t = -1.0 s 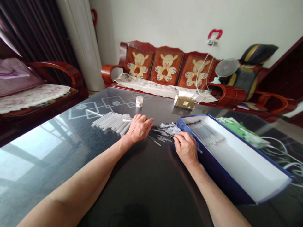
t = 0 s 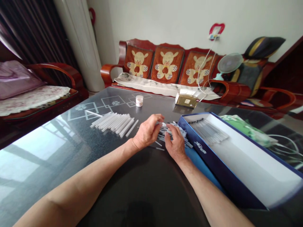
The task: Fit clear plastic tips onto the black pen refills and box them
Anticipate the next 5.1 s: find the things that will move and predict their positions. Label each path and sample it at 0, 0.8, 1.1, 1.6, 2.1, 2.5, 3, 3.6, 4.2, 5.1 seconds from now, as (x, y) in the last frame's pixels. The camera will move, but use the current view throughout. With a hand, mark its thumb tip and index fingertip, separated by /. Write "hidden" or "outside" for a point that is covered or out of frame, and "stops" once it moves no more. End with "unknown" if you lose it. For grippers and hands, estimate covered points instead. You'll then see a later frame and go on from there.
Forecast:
translucent pen barrel: (159, 124) (152, 122) (155, 124) (154, 128) (159, 136) (159, 143) (140, 122) hidden hidden hidden
left hand: (162, 125)/(164, 123) (145, 112)/(140, 112) (147, 115)/(144, 115) (163, 132)/(159, 133) (167, 134)/(166, 137) (170, 129)/(167, 139) (149, 119)/(148, 118) (138, 122)/(137, 120) (141, 122)/(140, 121) (145, 121)/(143, 124)
right hand: (168, 132)/(166, 125) (157, 137)/(156, 136) (164, 132)/(163, 128) (169, 130)/(169, 126) (169, 127)/(168, 130) (170, 126)/(166, 132) (172, 130)/(170, 130) (158, 137)/(159, 138) (164, 135)/(163, 134) (186, 138)/(183, 137)

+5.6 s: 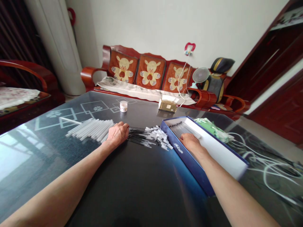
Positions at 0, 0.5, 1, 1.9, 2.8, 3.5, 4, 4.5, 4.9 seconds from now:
translucent pen barrel: hidden (169, 118) (136, 136) (129, 136) stops
left hand: (128, 127)/(127, 129) (133, 127)/(133, 126) (140, 125)/(142, 125) (144, 138)/(142, 136) (144, 137)/(143, 136) (144, 138)/(143, 136) (144, 138)/(143, 136) (144, 138)/(143, 136) (143, 137)/(144, 134)
right hand: (177, 139)/(181, 144) (170, 127)/(169, 130) (135, 142)/(135, 143) (148, 136)/(146, 137) (148, 137)/(147, 135) (147, 138)/(146, 135) (147, 137)/(147, 134) (147, 138)/(146, 136) (152, 136)/(150, 134)

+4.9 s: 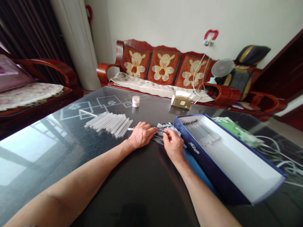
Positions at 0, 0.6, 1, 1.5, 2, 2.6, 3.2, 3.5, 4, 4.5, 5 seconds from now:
translucent pen barrel: (141, 130) (140, 129) (141, 130) (146, 136) (142, 133) (143, 118) (159, 125) (161, 134) (162, 144) (162, 158) (125, 122)
left hand: (156, 132)/(157, 129) (155, 131)/(156, 130) (157, 133)/(157, 132) (162, 142)/(163, 140) (162, 142)/(159, 141) (150, 124)/(155, 123) (153, 118)/(150, 116) (159, 135)/(160, 135) (168, 144)/(162, 145) (169, 151)/(163, 155) (135, 118)/(130, 121)
right hand: (166, 132)/(164, 130) (175, 145)/(173, 142) (174, 143)/(173, 139) (168, 143)/(165, 142) (165, 144)/(162, 141) (159, 145)/(158, 140) (173, 138)/(172, 132) (177, 135)/(176, 134) (172, 136)/(170, 137) (176, 135)/(176, 132) (173, 136)/(171, 133)

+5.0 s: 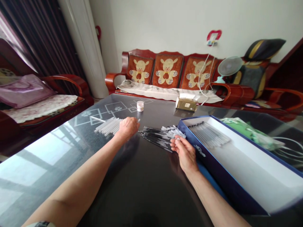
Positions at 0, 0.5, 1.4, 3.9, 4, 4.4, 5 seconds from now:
translucent pen barrel: hidden hidden hidden hidden hidden (204, 135) (167, 133)
left hand: (139, 123)/(135, 125) (127, 124)/(125, 124) (147, 127)/(148, 126) (147, 127)/(148, 127) (147, 127)/(147, 127) (147, 127)/(148, 127) (162, 140)/(166, 133)
right hand: (176, 139)/(175, 136) (175, 139)/(174, 136) (171, 143)/(170, 139) (194, 135)/(197, 134) (194, 134)/(198, 135) (199, 131)/(200, 133) (165, 131)/(174, 123)

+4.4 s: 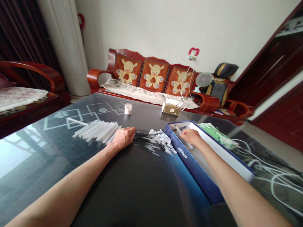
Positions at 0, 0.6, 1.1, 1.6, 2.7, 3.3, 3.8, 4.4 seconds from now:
translucent pen barrel: (186, 139) (155, 138) (137, 135) (134, 138) (131, 138) (132, 138) (134, 140) (128, 137)
left hand: (135, 131)/(135, 131) (150, 144)/(154, 138) (149, 140)/(149, 135) (150, 141)/(148, 140) (146, 138)/(147, 135) (147, 139)/(149, 137) (149, 142)/(150, 141) (147, 140)/(145, 140)
right hand: (182, 135)/(182, 137) (154, 136)/(161, 128) (157, 138)/(155, 142) (155, 139)/(153, 142) (162, 141)/(159, 139) (161, 145)/(160, 146) (155, 144)/(153, 140) (155, 143)/(155, 136)

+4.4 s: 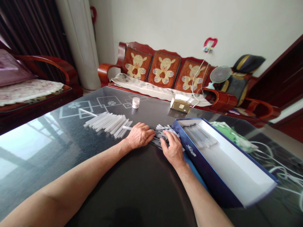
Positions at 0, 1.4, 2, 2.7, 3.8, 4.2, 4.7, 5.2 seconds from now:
translucent pen barrel: (135, 130) (154, 124) (149, 133) (154, 135) (156, 138) (151, 147) (115, 118) hidden
left hand: (154, 135)/(152, 134) (150, 118)/(147, 117) (157, 136)/(153, 136) (158, 137)/(154, 136) (163, 138)/(159, 140) (164, 139)/(160, 147) (120, 114)/(119, 116) (127, 114)/(126, 116)
right hand: (163, 138)/(163, 131) (168, 134)/(167, 128) (165, 135)/(165, 132) (163, 132)/(161, 133) (164, 130)/(162, 131) (176, 127)/(174, 128) (163, 135)/(164, 130) (166, 134)/(164, 130)

